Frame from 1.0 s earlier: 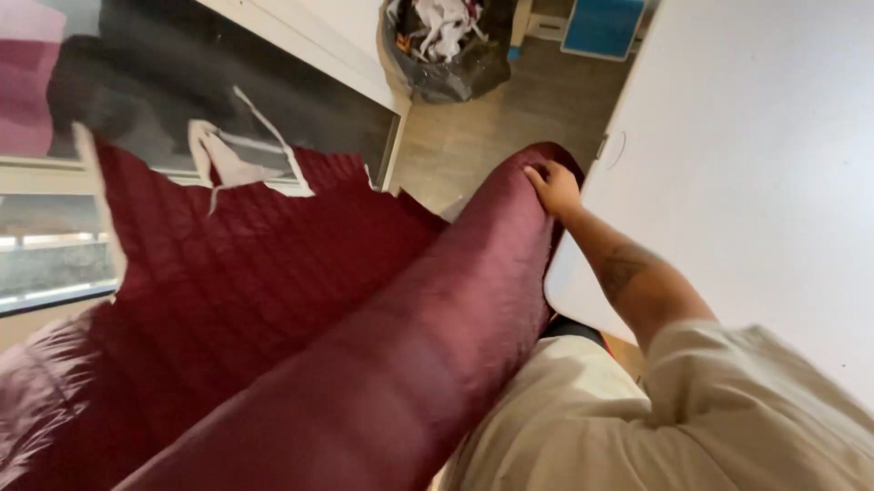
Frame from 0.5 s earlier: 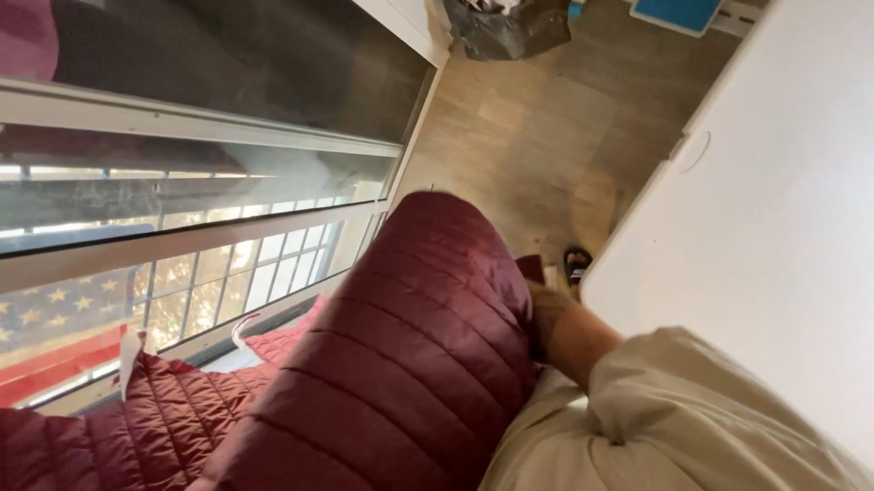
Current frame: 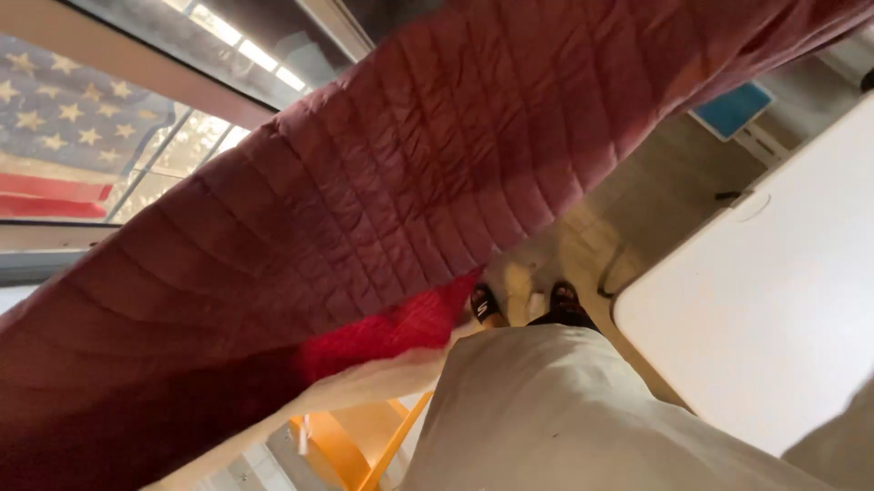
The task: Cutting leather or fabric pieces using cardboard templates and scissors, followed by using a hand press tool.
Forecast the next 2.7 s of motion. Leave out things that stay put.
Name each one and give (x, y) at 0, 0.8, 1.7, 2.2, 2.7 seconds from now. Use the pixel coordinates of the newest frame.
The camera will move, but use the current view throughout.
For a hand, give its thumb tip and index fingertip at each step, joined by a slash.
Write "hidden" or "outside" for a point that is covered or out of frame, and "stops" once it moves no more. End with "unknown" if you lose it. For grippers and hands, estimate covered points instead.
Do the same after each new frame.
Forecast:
maroon quilted fabric with white padding: (389, 211) (379, 251) (491, 146) (426, 199) (424, 309)
left hand: (96, 241)/(89, 238) (74, 283)/(79, 287) (177, 315)/(178, 340) (504, 241)/(495, 272) (504, 362)/(490, 376)
right hand: (598, 278)/(615, 268) (785, 236)/(798, 214) unknown

